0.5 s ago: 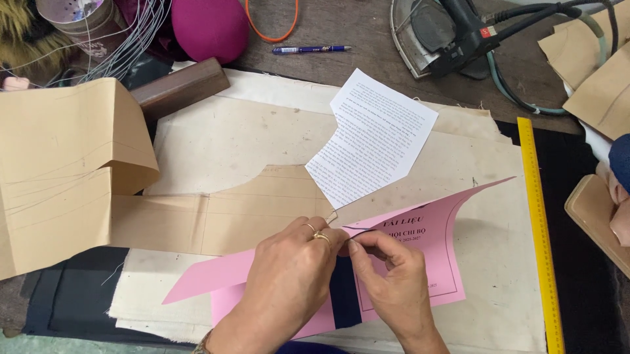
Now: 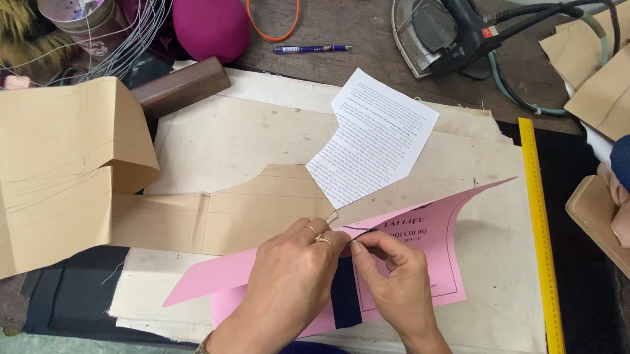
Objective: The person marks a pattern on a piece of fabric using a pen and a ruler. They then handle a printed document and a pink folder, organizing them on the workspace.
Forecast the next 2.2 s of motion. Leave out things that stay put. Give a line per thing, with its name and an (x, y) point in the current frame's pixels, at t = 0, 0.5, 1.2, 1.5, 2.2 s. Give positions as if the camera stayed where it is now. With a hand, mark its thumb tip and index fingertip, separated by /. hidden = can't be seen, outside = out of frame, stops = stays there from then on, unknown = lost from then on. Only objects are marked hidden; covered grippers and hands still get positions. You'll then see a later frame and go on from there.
pink paper folder: (343, 256) (341, 252) (413, 221) (372, 136) (329, 189)
left hand: (326, 252)/(343, 248) (322, 247)/(336, 254) (323, 257)/(352, 202) (293, 257)/(313, 233) (257, 273)/(289, 253)
right hand: (353, 247)/(348, 249) (375, 242)/(350, 251) (507, 237)/(516, 232) (402, 261)/(415, 236) (360, 253)/(355, 274)

